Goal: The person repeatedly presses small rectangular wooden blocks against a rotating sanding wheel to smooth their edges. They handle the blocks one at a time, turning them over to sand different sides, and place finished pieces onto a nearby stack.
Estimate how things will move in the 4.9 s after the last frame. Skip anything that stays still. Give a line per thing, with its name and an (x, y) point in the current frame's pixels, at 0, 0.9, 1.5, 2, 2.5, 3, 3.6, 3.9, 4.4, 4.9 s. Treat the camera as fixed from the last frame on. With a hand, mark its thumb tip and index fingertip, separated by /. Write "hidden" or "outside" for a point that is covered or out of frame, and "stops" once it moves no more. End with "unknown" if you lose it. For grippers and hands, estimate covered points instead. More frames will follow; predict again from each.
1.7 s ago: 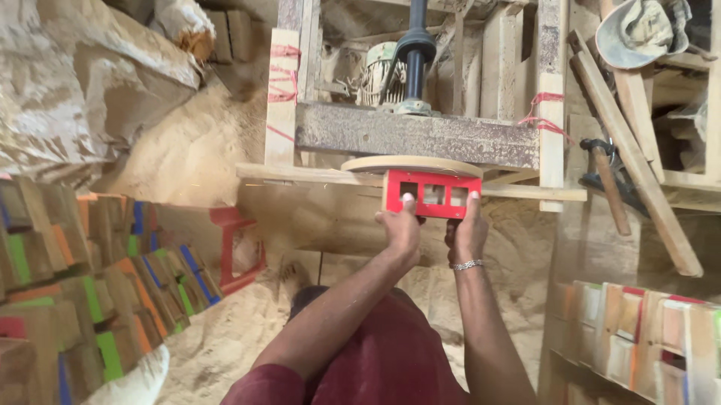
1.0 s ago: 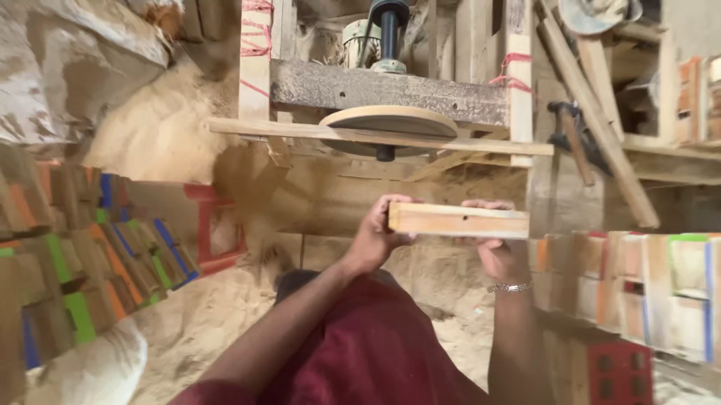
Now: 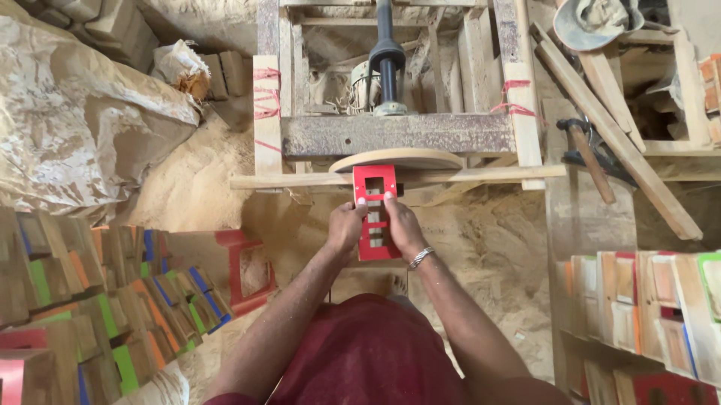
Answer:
red-faced wooden block with three square holes: (377, 211) (407, 250) (360, 190) (444, 177) (404, 265) (375, 216) (450, 207) (424, 255) (405, 193) (382, 260)
left hand: (364, 203)/(374, 208) (383, 239)/(385, 229) (346, 198)/(342, 185) (433, 183)/(424, 186) (391, 255)/(396, 241) (365, 204)/(370, 211) (442, 199)/(440, 209) (402, 239)/(408, 232) (368, 189)/(385, 186) (378, 214)/(384, 211)
right hand: (391, 194)/(374, 206) (437, 230)/(433, 216) (406, 184)/(389, 205) (492, 171)/(468, 193) (419, 244)/(426, 234) (386, 195)/(378, 210) (464, 192)/(449, 201) (447, 236)/(440, 232) (437, 188)/(420, 197) (418, 246)/(406, 241)

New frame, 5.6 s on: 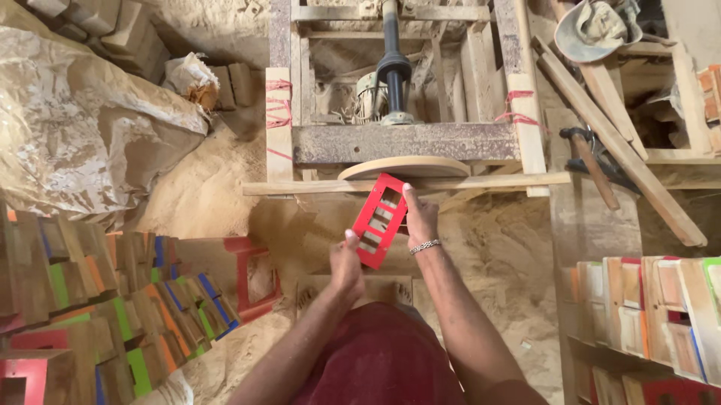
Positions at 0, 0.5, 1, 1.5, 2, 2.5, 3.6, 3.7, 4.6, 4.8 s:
red-faced wooden block with three square holes: (380, 219) (385, 252) (414, 201) (392, 254) (382, 220) (368, 202) outside outside outside outside
left hand: (351, 230)/(368, 233) (353, 248)/(352, 236) (390, 197)/(396, 193) (393, 221)/(395, 207) (359, 237)/(374, 240) (342, 200)/(349, 207) outside outside (397, 316)/(395, 318) (294, 308)/(305, 296)
right hand: (407, 182)/(410, 204) (418, 240)/(409, 237) (441, 189)/(434, 195) (420, 238)/(419, 233) (400, 187)/(397, 190) (407, 194)/(395, 193) outside outside (528, 361)/(529, 331) (393, 318)/(391, 287)

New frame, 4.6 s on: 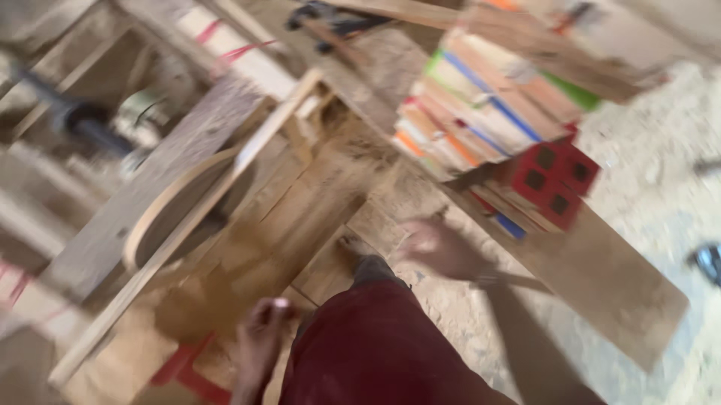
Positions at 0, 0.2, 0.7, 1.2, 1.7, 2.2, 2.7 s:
red-faced wooden block with three square holes: hidden hidden outside outside (217, 303) (206, 251) (215, 229)
left hand: (285, 304)/(290, 305) (144, 399)/(149, 381) outside outside (223, 336)/(229, 321) (198, 270)/(203, 269) (220, 241)/(224, 236)
right hand: (397, 253)/(397, 221) (300, 300)/(287, 275) (287, 308)/(283, 291) (287, 312)/(282, 292) (240, 307)/(235, 289) (232, 223)/(230, 234) (222, 196)/(237, 224)

